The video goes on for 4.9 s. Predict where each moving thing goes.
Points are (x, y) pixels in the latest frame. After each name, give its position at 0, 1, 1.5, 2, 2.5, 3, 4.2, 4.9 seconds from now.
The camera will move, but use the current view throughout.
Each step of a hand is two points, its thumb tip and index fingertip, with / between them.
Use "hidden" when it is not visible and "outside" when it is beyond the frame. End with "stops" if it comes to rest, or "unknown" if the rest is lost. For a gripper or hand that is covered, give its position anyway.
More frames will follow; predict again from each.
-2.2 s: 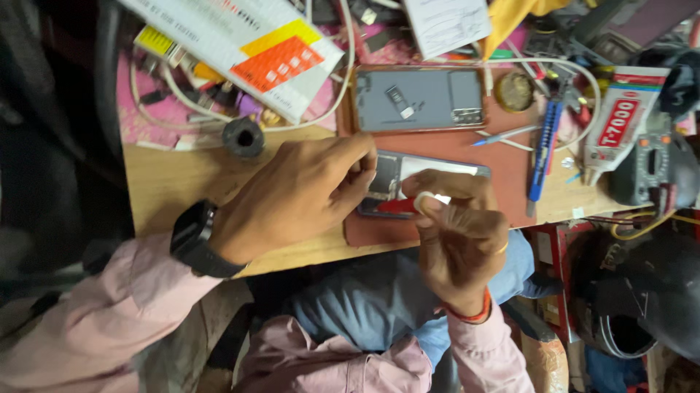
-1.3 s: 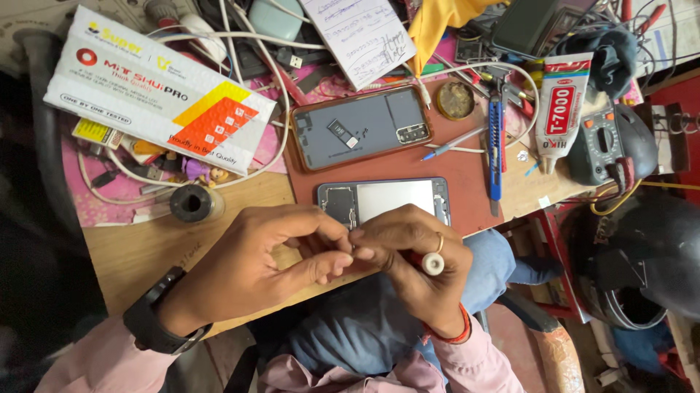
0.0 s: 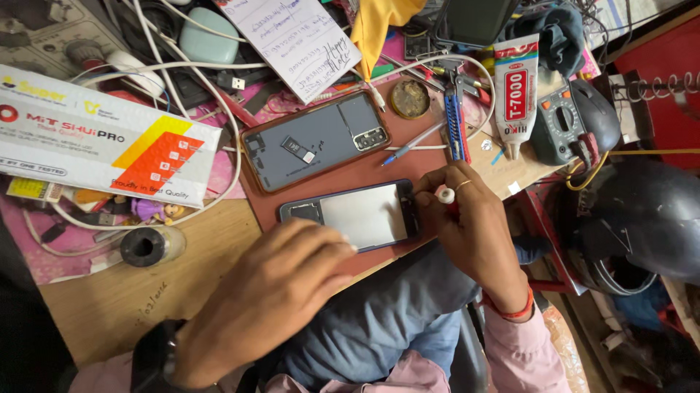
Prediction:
red precision screwdriver with white cap: (448, 203) (456, 199) (464, 197) (503, 225) (482, 193) (479, 190) (473, 188) (448, 177)
left hand: (346, 284)/(345, 251) (393, 259)/(392, 208) (379, 253)/(391, 208) (382, 256)/(393, 209) (392, 261)/(392, 206) (392, 264)/(391, 211) (388, 261)/(389, 211) (374, 259)/(390, 213)
right hand: (431, 201)/(427, 187) (420, 191)/(416, 179) (421, 192)/(420, 181) (572, 231)/(504, 199) (456, 187)/(527, 173) (451, 187)/(520, 170) (446, 186)/(516, 166) (420, 177)/(478, 158)

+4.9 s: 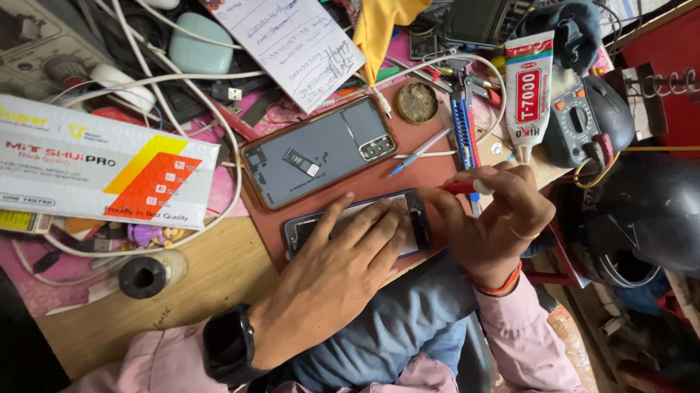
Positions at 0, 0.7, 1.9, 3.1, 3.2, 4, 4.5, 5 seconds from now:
red precision screwdriver with white cap: (459, 187) (471, 179) (446, 180) (341, 141) (342, 138) (341, 140) (341, 147) (335, 139)
left hand: (383, 271)/(398, 223) (393, 271)/(402, 218) (384, 269)/(412, 233) (393, 267)/(412, 234) (393, 268)/(410, 235) (401, 266)/(404, 237) stops
right hand: (429, 185)/(491, 168) (455, 186)/(522, 177) (460, 183)/(480, 184) (334, 148)/(339, 130) (335, 149)/(341, 130) (342, 151)/(349, 134) (345, 164)/(345, 135) (348, 144)/(351, 129)

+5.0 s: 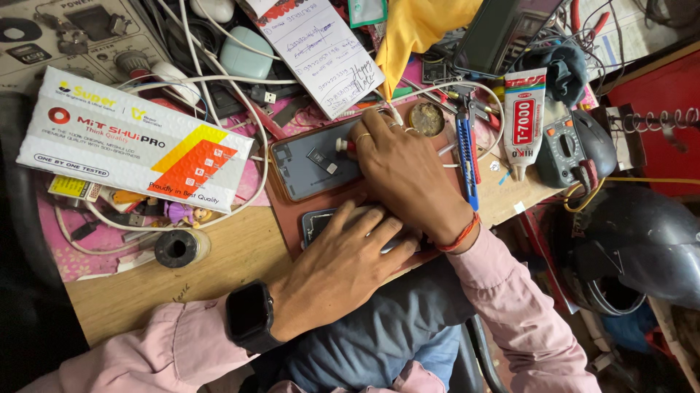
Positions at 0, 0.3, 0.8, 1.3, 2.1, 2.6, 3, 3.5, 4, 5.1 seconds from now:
red precision screwdriver with white cap: (350, 147) (438, 154) (427, 211) (480, 209) (449, 206) (446, 196) (446, 190) (449, 192) (528, 217) (478, 204)
left hand: (403, 266)/(410, 240) (388, 221)/(388, 205) (382, 215)/(391, 213) (388, 225)/(394, 219) (388, 224)/(394, 220) (390, 227)/(396, 224) (393, 228)/(398, 227) (392, 229)/(398, 225) (400, 239)/(401, 236) (407, 261)/(396, 247)
right hand: (361, 152)/(365, 140) (422, 157)/(427, 151) (416, 208)/(407, 194) (459, 203)/(465, 200) (430, 203)/(427, 189) (420, 201)/(427, 187) (414, 202)/(407, 182) (423, 201)/(419, 187) (545, 204)/(517, 202) (457, 205)/(514, 188)

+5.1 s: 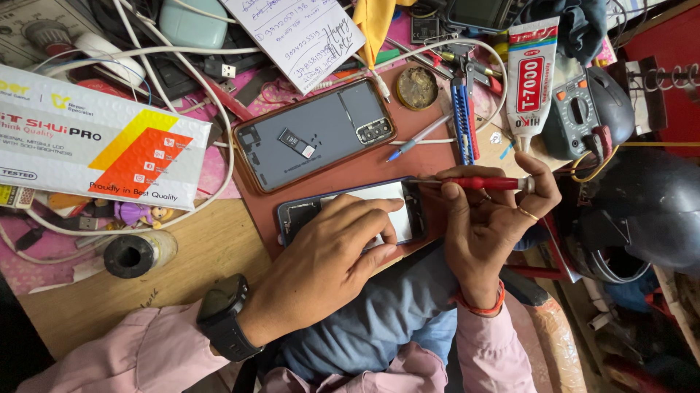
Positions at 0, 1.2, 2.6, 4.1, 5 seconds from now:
red precision screwdriver with white cap: (477, 182) (472, 183) (470, 186) (441, 169) (458, 172)
left hand: (398, 251)/(385, 236) (389, 245)/(381, 231) (386, 214)/(393, 179) (391, 224)/(380, 209) (380, 246)/(392, 230)
right hand: (453, 184)/(517, 163) (450, 184)/(512, 162) (444, 185)/(508, 167) (451, 175)/(480, 164) (434, 166)/(488, 170)

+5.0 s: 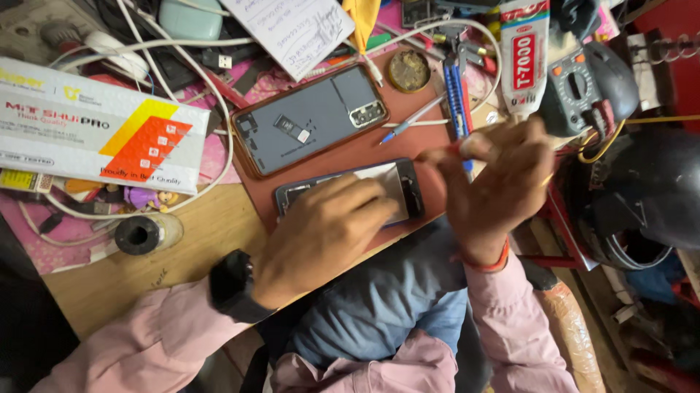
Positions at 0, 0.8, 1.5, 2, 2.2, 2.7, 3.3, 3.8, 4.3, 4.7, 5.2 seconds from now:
red precision screwdriver with white cap: (451, 151) (441, 147) (449, 145) (439, 150) (425, 148) (499, 190) (483, 200) (482, 197) (512, 206) (464, 225) (457, 210)
left hand: (378, 228)/(388, 211) (398, 229)/(407, 214) (401, 229)/(405, 213) (402, 226)/(401, 211) (400, 226)/(399, 210) (406, 233)/(406, 205) (409, 235)/(410, 217) (400, 224)/(404, 197) (396, 233)/(409, 217) (385, 246)/(403, 211) (386, 240)/(400, 213)
right hand: (428, 146)/(479, 146) (449, 139)/(486, 142) (446, 139)/(499, 135) (421, 152)/(462, 143) (420, 154)/(452, 144) (497, 187)/(560, 192) (482, 200)/(536, 205) (484, 199)/(538, 204) (523, 203)/(555, 191) (424, 219)/(434, 210) (412, 213)/(424, 207)

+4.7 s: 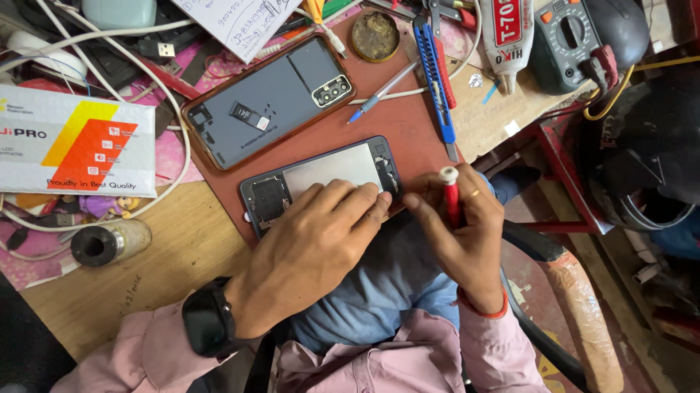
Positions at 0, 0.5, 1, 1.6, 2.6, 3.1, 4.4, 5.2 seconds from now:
red precision screwdriver with white cap: (452, 202) (444, 187) (442, 181) (445, 183) (478, 191) (466, 188) (425, 174) (422, 174)
left hand: (365, 232)/(382, 194) (365, 226)/(378, 196) (371, 225)/(375, 198) (378, 214)/(366, 172) (367, 211)/(378, 183) (367, 210)/(379, 184) (372, 215)/(380, 186) (371, 214)/(378, 187)
right hand: (409, 199)/(419, 189) (396, 194)/(408, 186) (395, 193)/(405, 187) (401, 193)/(408, 183) (450, 180)/(539, 167) (440, 180)/(517, 164) (415, 188)/(474, 178) (407, 181)/(449, 172)

